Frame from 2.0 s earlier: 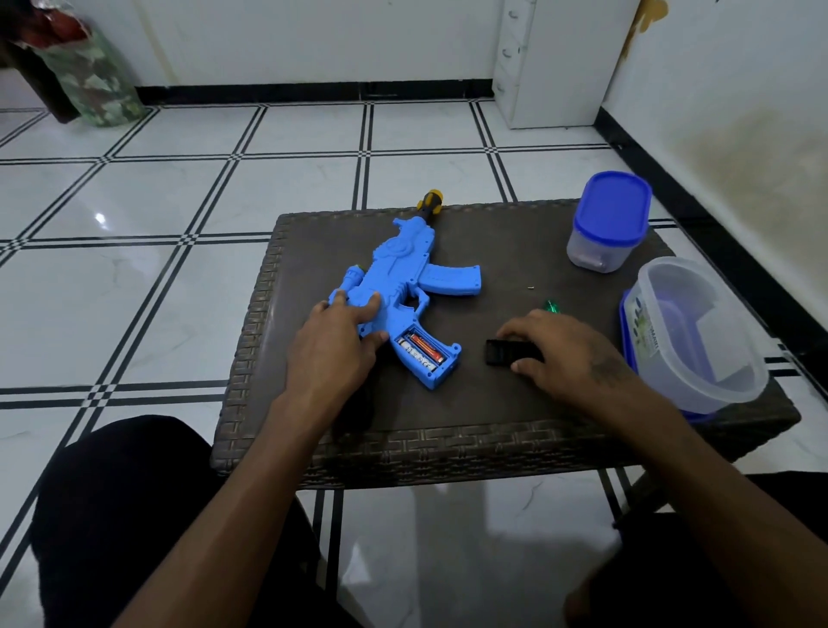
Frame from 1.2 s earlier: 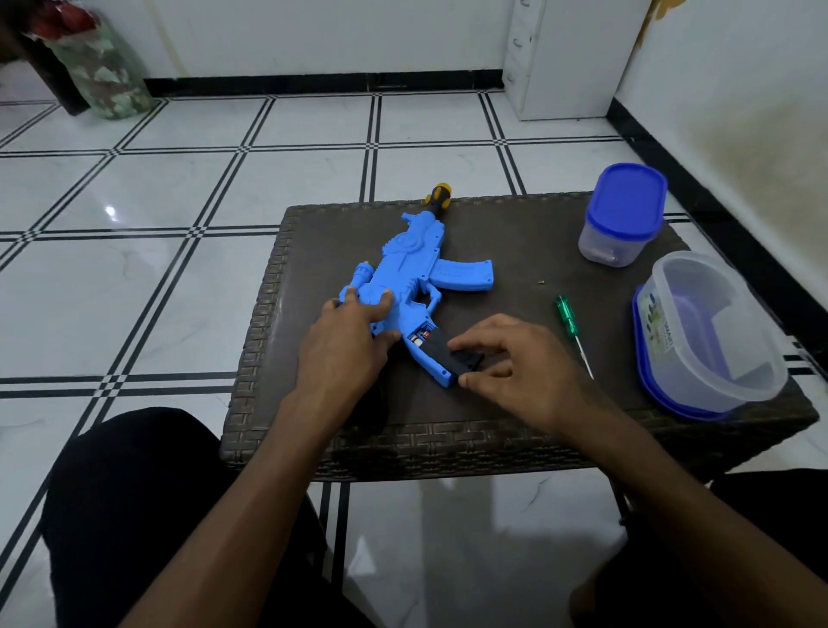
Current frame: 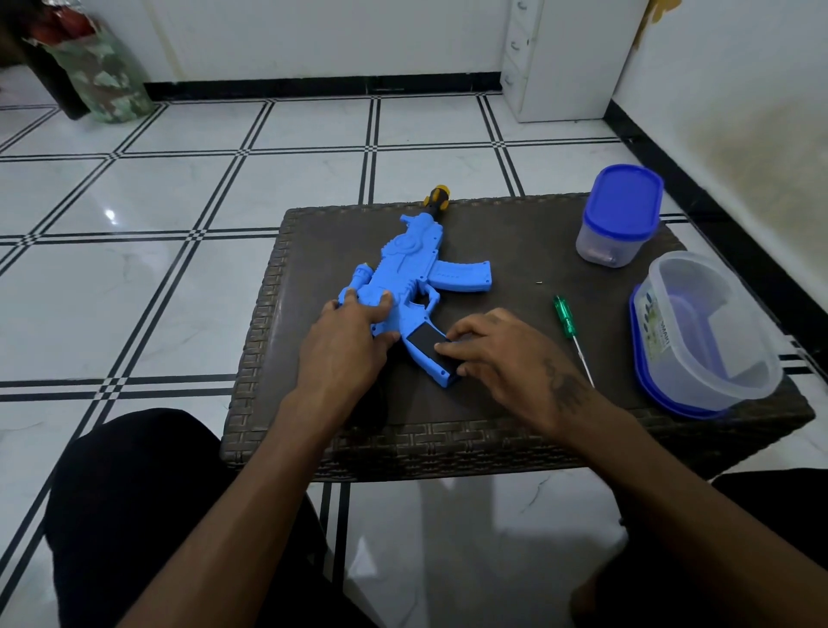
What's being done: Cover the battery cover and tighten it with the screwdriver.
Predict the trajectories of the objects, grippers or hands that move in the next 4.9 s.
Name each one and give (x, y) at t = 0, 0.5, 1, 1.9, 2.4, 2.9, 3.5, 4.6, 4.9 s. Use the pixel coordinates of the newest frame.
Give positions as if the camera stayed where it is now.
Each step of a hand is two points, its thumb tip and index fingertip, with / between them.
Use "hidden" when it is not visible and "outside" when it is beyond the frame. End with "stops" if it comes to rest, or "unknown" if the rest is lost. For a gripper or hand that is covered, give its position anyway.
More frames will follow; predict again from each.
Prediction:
tiny screw: (540, 282) (540, 282) (540, 282) (496, 293) (469, 352) hidden hidden hidden hidden
green-handled screwdriver: (568, 326) (568, 326) (568, 326) (568, 326) (568, 326) (568, 326) (568, 326) (536, 260) (520, 268)
left hand: (396, 327)/(392, 287) (397, 326)/(391, 287) (400, 326)/(394, 287) (405, 328)/(394, 290) (439, 341)/(397, 297) stops
right hand: (456, 364)/(429, 338) (458, 364)/(444, 334) (553, 268)/(548, 261) (497, 294)/(496, 289) (474, 359)/(476, 331) (466, 359)/(457, 337) (471, 361)/(455, 335) (509, 265)/(509, 234) (490, 294)/(497, 256)

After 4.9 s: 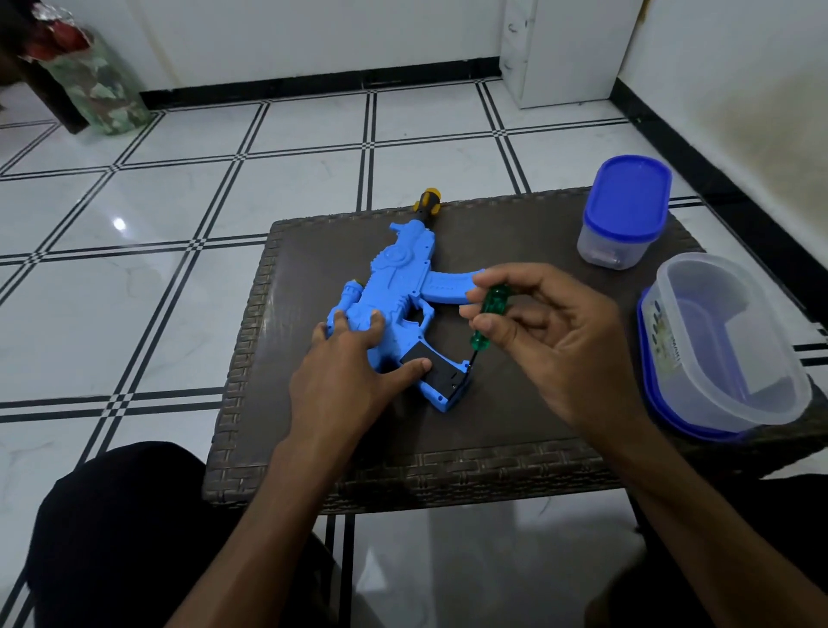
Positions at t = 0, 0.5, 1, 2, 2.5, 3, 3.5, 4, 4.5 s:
green-handled screwdriver: (484, 328) (478, 325) (466, 330) (460, 336) (461, 333) (462, 329) (464, 335) (467, 330) (471, 325)
right hand: (475, 321)/(480, 281) (474, 314)/(476, 274) (472, 305)/(453, 274) (463, 316)/(428, 282) (470, 312)/(438, 281) (454, 319)/(427, 286) (451, 325)/(429, 302) (455, 322)/(435, 303) (453, 323)/(430, 286)

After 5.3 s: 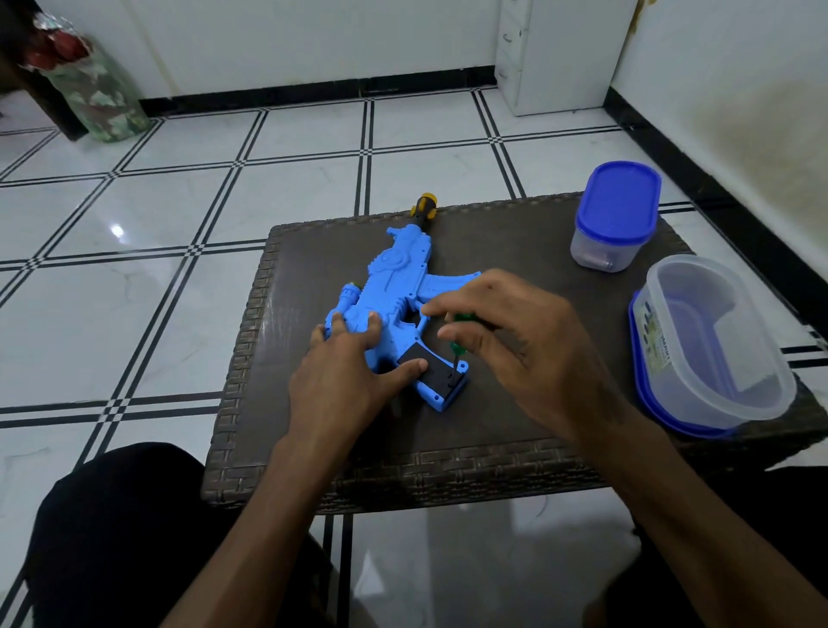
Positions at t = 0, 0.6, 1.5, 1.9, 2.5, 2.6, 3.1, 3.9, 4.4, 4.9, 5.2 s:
blue toy gun: (387, 290) (386, 291) (387, 291) (388, 293) (397, 303) (397, 303) (401, 307) (392, 320) stops
green-handled screwdriver: (459, 334) (457, 324) (454, 339) (552, 281) (556, 353) (555, 355) (633, 355) stops
clear plastic box: (712, 342) (712, 342) (712, 342) (712, 342) (712, 342) (712, 342) (712, 342) (718, 340) (624, 326) (662, 335) (649, 346)
blue oval lid: (675, 382) (675, 382) (675, 382) (675, 382) (675, 382) (675, 382) (675, 382) (675, 382) (708, 368) (793, 312) (706, 271)
left hand: (423, 364)/(383, 315) (423, 364)/(383, 317) (420, 366)/(380, 313) (380, 369)/(381, 311) (361, 379)/(390, 316) (359, 383)/(392, 316) (364, 360)/(391, 306) (670, 331)/(645, 348) (569, 314)/(567, 335) (623, 315)/(607, 337) (601, 273)/(594, 323)
right hand: (448, 319)/(432, 298) (440, 323)/(420, 292) (457, 319)/(432, 316) (557, 279)/(543, 264) (552, 353)/(543, 334) (546, 353)/(536, 332) (567, 321)/(566, 301) (793, 294)/(774, 269) (656, 362)/(721, 317) (747, 298)/(757, 304) (646, 304)/(677, 288)

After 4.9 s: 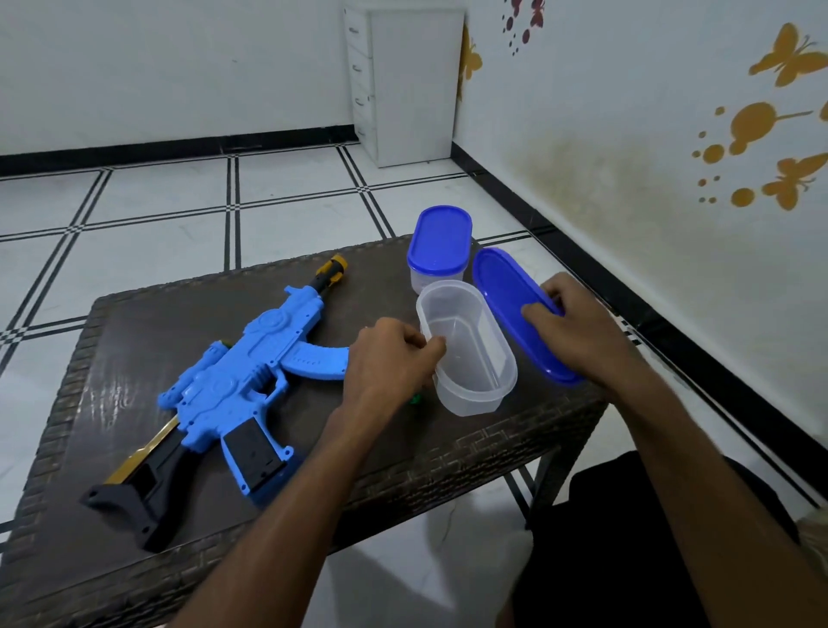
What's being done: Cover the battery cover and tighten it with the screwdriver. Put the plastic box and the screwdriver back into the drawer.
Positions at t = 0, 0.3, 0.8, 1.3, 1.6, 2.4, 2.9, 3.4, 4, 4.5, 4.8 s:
green-handled screwdriver: (415, 396) (415, 396) (415, 396) (415, 396) (415, 396) (415, 396) (415, 396) (415, 396) (414, 400) (375, 355) (319, 384)
clear plastic box: (466, 347) (458, 358) (457, 365) (455, 364) (452, 365) (465, 359) (465, 361) (459, 362) (460, 365) (464, 350) (418, 341)
blue oval lid: (523, 315) (465, 291) (452, 315) (452, 316) (448, 320) (464, 331) (467, 336) (461, 346) (464, 348) (468, 334) (410, 329)
left hand: (443, 335)/(436, 356) (419, 301)/(426, 345) (419, 284)/(424, 298) (426, 290)/(424, 290) (428, 294)/(423, 299) (428, 295)/(424, 299) (426, 292)/(421, 301) (456, 377)/(426, 352) (406, 345)/(389, 351) (373, 336)/(397, 335) (312, 302)/(342, 330)
right hand: (526, 306)/(534, 310) (458, 323)/(476, 306) (429, 343)/(457, 296) (428, 346)/(456, 299) (423, 351)/(455, 299) (453, 284)/(454, 294) (461, 285)/(459, 300) (484, 383)/(488, 350) (473, 334)/(491, 353) (482, 333)/(493, 352) (444, 322)/(453, 338)

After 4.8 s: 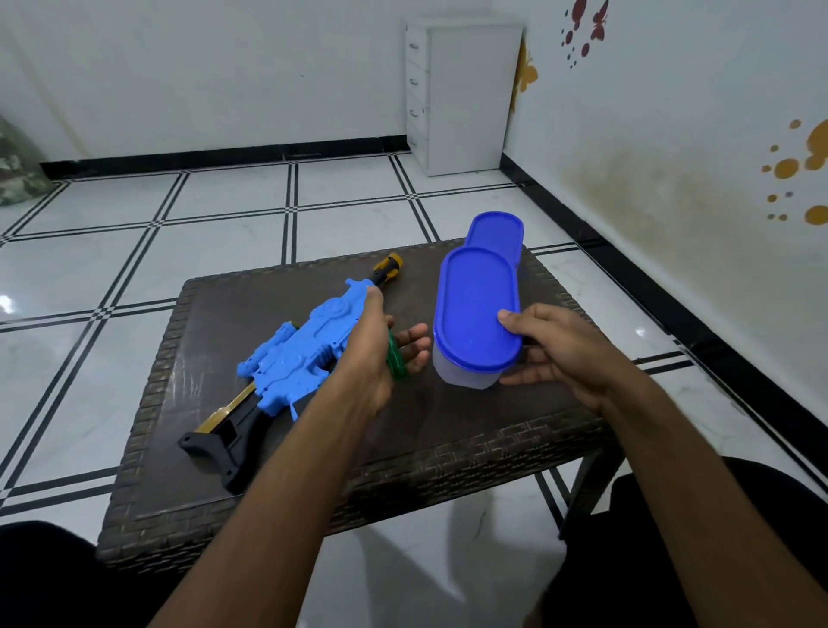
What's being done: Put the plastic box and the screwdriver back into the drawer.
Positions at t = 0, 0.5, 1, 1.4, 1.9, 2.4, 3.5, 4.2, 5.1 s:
green-handled screwdriver: (393, 352) (324, 364) (290, 270) (301, 233) outside hidden hidden outside outside
clear plastic box: (475, 328) (421, 315) (383, 287) (377, 264) (297, 151) outside outside outside outside
blue oval lid: (477, 308) (422, 297) (384, 269) (377, 250) (297, 148) outside outside outside outside
small plastic box with blue lid: (495, 237) (495, 237) (489, 251) (485, 262) (411, 136) outside outside outside outside
left hand: (377, 290)/(400, 318) (403, 284)/(408, 319) (365, 259)/(353, 293) (359, 245)/(355, 273) (270, 132)/(269, 185) outside outside outside outside
right hand: (497, 315)/(504, 331) (443, 300)/(450, 317) (494, 226)/(516, 251) (492, 254)/(495, 256) (428, 133)/(417, 132) outside outside outside outside

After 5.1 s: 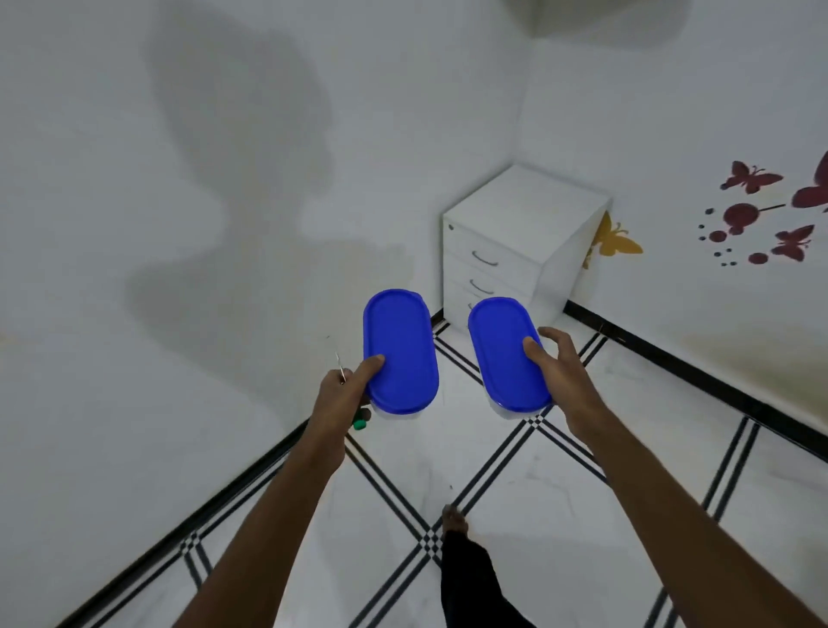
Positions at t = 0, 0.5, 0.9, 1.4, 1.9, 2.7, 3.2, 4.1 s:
green-handled screwdriver: (352, 404) (386, 252) (404, 249) (404, 261) (378, 267) (409, 247) (442, 261) (447, 264)
clear plastic box: (400, 354) (418, 254) (428, 256) (427, 264) (399, 275) (436, 249) (469, 263) (466, 261)
blue oval lid: (400, 351) (418, 253) (428, 256) (427, 264) (399, 275) (438, 247) (469, 263) (466, 261)
small plastic box with blue lid: (508, 356) (473, 272) (464, 268) (460, 281) (428, 309) (474, 268) (491, 278) (492, 282)
white drawer with metal handle and lock: (488, 258) (488, 258) (486, 254) (481, 265) (449, 291) (444, 295) stops
left hand: (382, 353)/(364, 380) (406, 245)/(392, 259) (418, 249)/(409, 257) (417, 259)/(409, 267) (391, 267)/(382, 277) (428, 238)/(420, 248) (464, 254)/(455, 262) (456, 254)/(457, 260)
right hand: (528, 334)/(534, 327) (479, 252)/(493, 252) (467, 254)/(486, 250) (464, 270)/(476, 269) (433, 296)/(443, 295) (479, 259)/(483, 263) (493, 278)/(499, 278) (440, 295)/(444, 307)

